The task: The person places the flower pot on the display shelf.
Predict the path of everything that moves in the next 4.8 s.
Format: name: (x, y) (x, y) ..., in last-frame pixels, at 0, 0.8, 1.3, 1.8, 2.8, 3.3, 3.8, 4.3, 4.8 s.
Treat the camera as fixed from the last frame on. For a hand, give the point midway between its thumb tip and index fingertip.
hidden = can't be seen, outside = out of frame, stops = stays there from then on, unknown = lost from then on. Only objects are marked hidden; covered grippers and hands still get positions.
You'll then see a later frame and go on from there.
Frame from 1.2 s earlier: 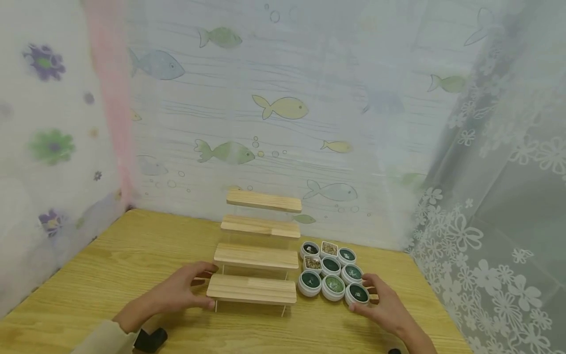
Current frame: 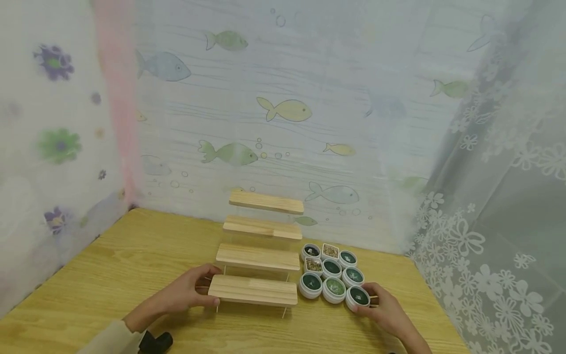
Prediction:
round white pot with dark green top: (357, 298) (360, 289) (337, 277) (310, 242) (262, 189) (250, 187) stops
right hand: (353, 297) (354, 286) (332, 272) (307, 239) (259, 187) (246, 184) (244, 187) (248, 183) (272, 199)

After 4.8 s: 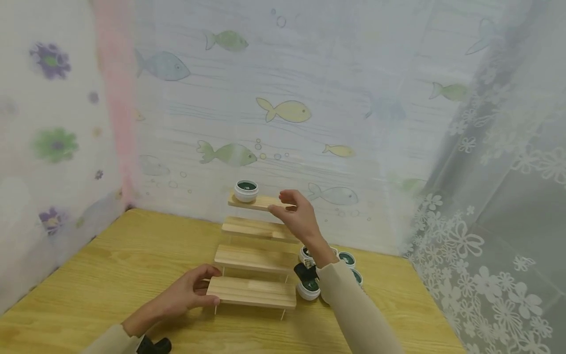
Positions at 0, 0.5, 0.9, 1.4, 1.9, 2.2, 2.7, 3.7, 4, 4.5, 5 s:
round white pot with light green top: (332, 292) (332, 292) (332, 292) (332, 292) (332, 292) (332, 292) (332, 292) (333, 292) (335, 292) (341, 282) (339, 274)
right hand: (272, 199) (297, 228) (314, 248) (325, 263) (329, 269) (330, 273) (328, 279) (328, 289) (330, 288) (335, 276) (334, 268)

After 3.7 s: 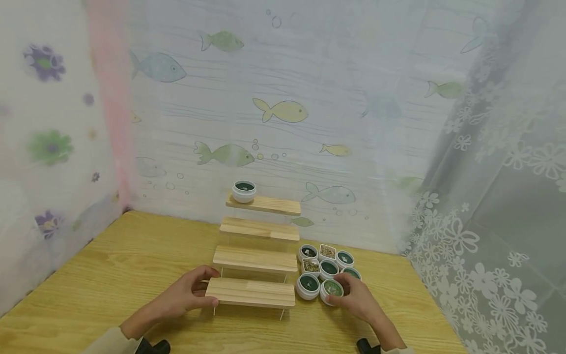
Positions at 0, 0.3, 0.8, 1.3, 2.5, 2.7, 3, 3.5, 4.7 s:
round white pot with light green top: (332, 291) (333, 291) (339, 281) (337, 273) (296, 222) (287, 209) (277, 199) (269, 194) (269, 195)
right hand: (326, 288) (328, 287) (333, 275) (332, 267) (291, 218) (283, 206) (274, 196) (267, 190) (279, 197)

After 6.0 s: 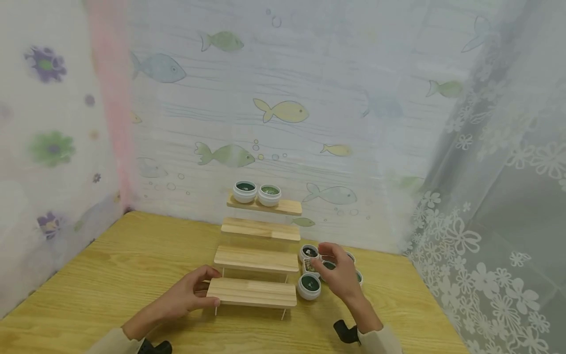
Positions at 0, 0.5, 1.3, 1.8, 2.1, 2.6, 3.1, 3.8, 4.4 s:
round white pot with dark green top: (309, 286) (309, 286) (309, 286) (309, 286) (309, 286) (311, 287) (316, 281) (316, 243) (304, 213)
right hand: (312, 253) (310, 266) (305, 279) (305, 283) (306, 283) (306, 284) (313, 278) (312, 239) (302, 210)

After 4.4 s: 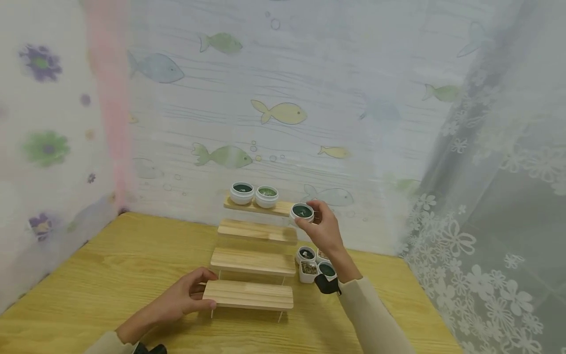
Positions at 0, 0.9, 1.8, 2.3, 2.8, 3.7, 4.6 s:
round white pot with dark green top: (302, 214) (292, 200) stops
right hand: (299, 212) (290, 196) (292, 197) (304, 210) (319, 234) (341, 259) (347, 270)

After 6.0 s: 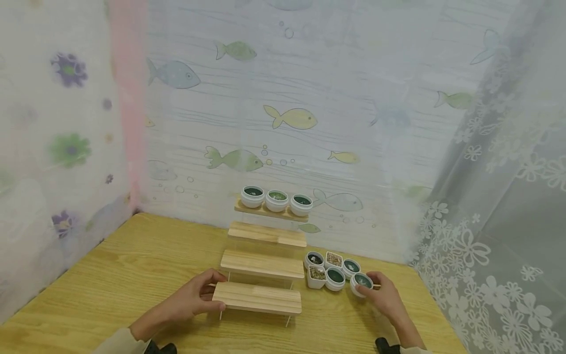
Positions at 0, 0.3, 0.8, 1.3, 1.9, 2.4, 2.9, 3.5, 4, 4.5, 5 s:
round white pot with teal green top: (361, 284) (362, 279) (345, 268) (325, 249) (299, 243) (266, 227) (250, 222) (245, 222) stops
right hand: (358, 279) (357, 272) (341, 262) (322, 246) (296, 241) (263, 224) (247, 218) (243, 219) (247, 220) (278, 231) (316, 240)

